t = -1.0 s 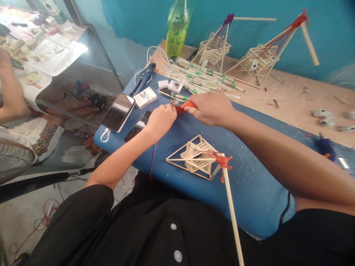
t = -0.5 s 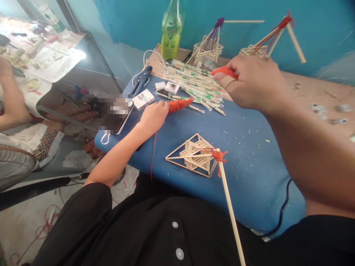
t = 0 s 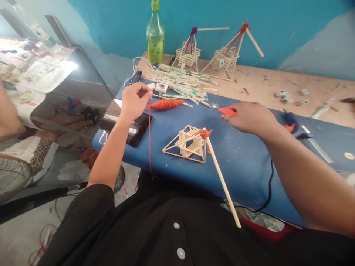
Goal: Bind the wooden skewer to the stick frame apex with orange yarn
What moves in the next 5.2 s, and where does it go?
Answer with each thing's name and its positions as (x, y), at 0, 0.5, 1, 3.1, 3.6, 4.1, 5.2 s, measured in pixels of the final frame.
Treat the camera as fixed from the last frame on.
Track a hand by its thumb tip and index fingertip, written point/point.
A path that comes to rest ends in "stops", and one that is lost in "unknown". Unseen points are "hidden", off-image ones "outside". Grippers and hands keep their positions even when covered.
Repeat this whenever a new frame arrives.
orange-handled knife: (226, 112) (232, 119) stops
strand of orange yarn: (150, 137) (148, 175) (158, 262) hidden (176, 223) (185, 141) (204, 156)
left hand: (150, 94)/(150, 95) (164, 144)/(158, 142) outside/(180, 238) (140, 208)/(141, 186) (188, 249)/(186, 218) (195, 146)/(195, 147) (210, 158)/(210, 160)
right hand: (222, 116)/(229, 114) (250, 149)/(249, 130) outside unknown

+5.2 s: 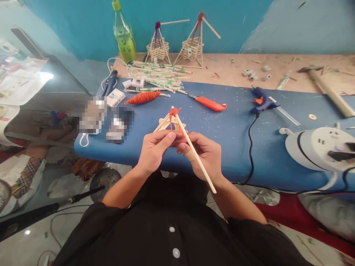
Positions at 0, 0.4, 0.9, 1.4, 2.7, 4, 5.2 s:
strand of orange yarn: (176, 133) (176, 131) (179, 146) (182, 147) (185, 128) stops
left hand: (177, 132)/(183, 136) (179, 130)/(185, 134) (169, 126)/(174, 128) (160, 113)/(173, 112) (183, 93)/(177, 89) (185, 103)/(187, 80) (180, 102)/(177, 85)
right hand: (177, 144)/(180, 145) (169, 147)/(179, 139) (185, 148)/(197, 142) (185, 148)/(187, 145) (193, 103)/(197, 102) (179, 101)/(191, 88) (176, 103)/(198, 98)

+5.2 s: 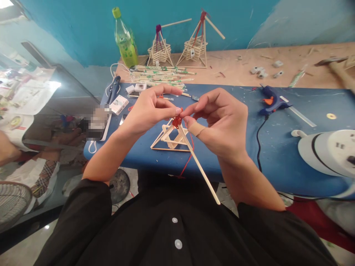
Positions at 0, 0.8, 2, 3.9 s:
strand of orange yarn: (191, 139) (193, 146) (189, 139) (191, 148)
left hand: (182, 113)/(179, 96) (185, 115)/(184, 96) (163, 119)/(169, 104) (162, 121)/(160, 126)
right hand: (178, 117)/(200, 112) (180, 117)/(184, 110) (191, 122)/(186, 119) (183, 111)/(186, 117)

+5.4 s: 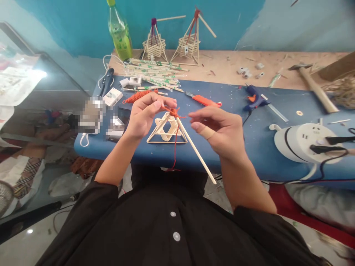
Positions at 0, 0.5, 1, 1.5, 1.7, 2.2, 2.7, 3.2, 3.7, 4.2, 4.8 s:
pyramid stick frame with orange apex: (168, 129) (167, 126) (167, 126) (171, 127) (171, 127) (170, 127) (171, 126) (173, 127) (177, 127) stops
long wooden skewer: (196, 150) (196, 149) (195, 149) (196, 148) (197, 148) (197, 149) (200, 147) (203, 147) (210, 145) (207, 146) (205, 146)
left hand: (163, 101)/(161, 109) (180, 95)/(171, 104) (168, 111)/(159, 91) (175, 113)/(173, 111) (171, 107)/(171, 110) (168, 104)/(167, 108) (165, 99)/(164, 106) (187, 101)/(181, 106) (184, 110)/(186, 101) (186, 112)/(176, 86) (186, 109)/(176, 94)
right hand: (188, 123)/(188, 116) (172, 118)/(174, 118) (176, 114)/(179, 117) (180, 117)/(183, 119) (180, 115)/(184, 120) (181, 117)/(185, 121) (182, 111)/(187, 117) (184, 115)/(188, 115) (191, 106)/(188, 110) (186, 109)/(181, 111) (185, 110)/(182, 114)

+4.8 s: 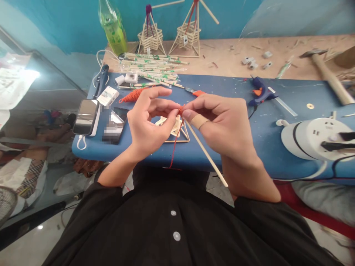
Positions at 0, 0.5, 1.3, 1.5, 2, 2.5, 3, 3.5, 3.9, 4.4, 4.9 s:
strand of orange yarn: (177, 136) (175, 141) (180, 132) (181, 132) (181, 129) (178, 128) (177, 134) (178, 134) (178, 135) (178, 139) (186, 144)
long wooden skewer: (206, 152) (205, 151) (207, 148) (208, 147) (204, 153) (202, 153) (201, 154) (203, 152) (200, 154) stops
left hand: (185, 111)/(173, 94) (178, 116)/(185, 105) (170, 121)/(170, 112) (169, 122)/(168, 115) (186, 108)/(189, 110) (185, 115)/(188, 113) (182, 115)/(186, 113) (183, 117)/(187, 116) (181, 117)/(186, 115) stops
right hand: (183, 111)/(180, 115) (178, 107)/(180, 113) (196, 100)/(197, 102) (199, 99)/(199, 101) (193, 92)/(195, 88) (193, 88)/(208, 87) (184, 100)/(216, 83) (200, 90)/(215, 79) (192, 87)/(203, 75) (177, 133)/(182, 129) (178, 135)/(184, 144)

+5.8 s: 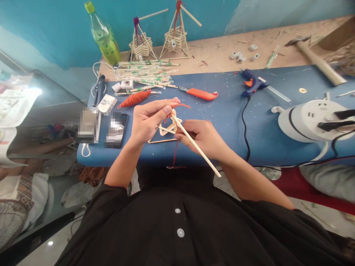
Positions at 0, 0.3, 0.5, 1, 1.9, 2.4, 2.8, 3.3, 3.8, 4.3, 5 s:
strand of orange yarn: (177, 140) (167, 138) (169, 136) (168, 130) (167, 134) (168, 135) (169, 133) (170, 133) (170, 133) (169, 134) (169, 139)
long wooden skewer: (196, 146) (199, 139) (199, 139) (199, 140) (199, 141) (199, 140) (199, 139) (199, 139) (199, 139) (196, 138) (202, 142)
left hand: (173, 107)/(177, 105) (163, 120)/(158, 100) (168, 120)/(162, 109) (163, 113)/(165, 113) (162, 116)/(164, 116) (159, 115)/(159, 114) (164, 116)/(165, 115) (163, 110)/(165, 112) (162, 112)/(164, 115) (157, 113)/(159, 116) (160, 123)/(162, 127)
right hand: (175, 136)/(179, 140) (189, 114)/(187, 107) (175, 110)/(173, 106) (171, 115)/(168, 113) (175, 109)/(161, 117) (173, 113)/(160, 116) (173, 111)/(171, 113) (177, 108)/(172, 112) (174, 112)/(178, 112) (182, 106)/(178, 107) (172, 118)/(162, 110)

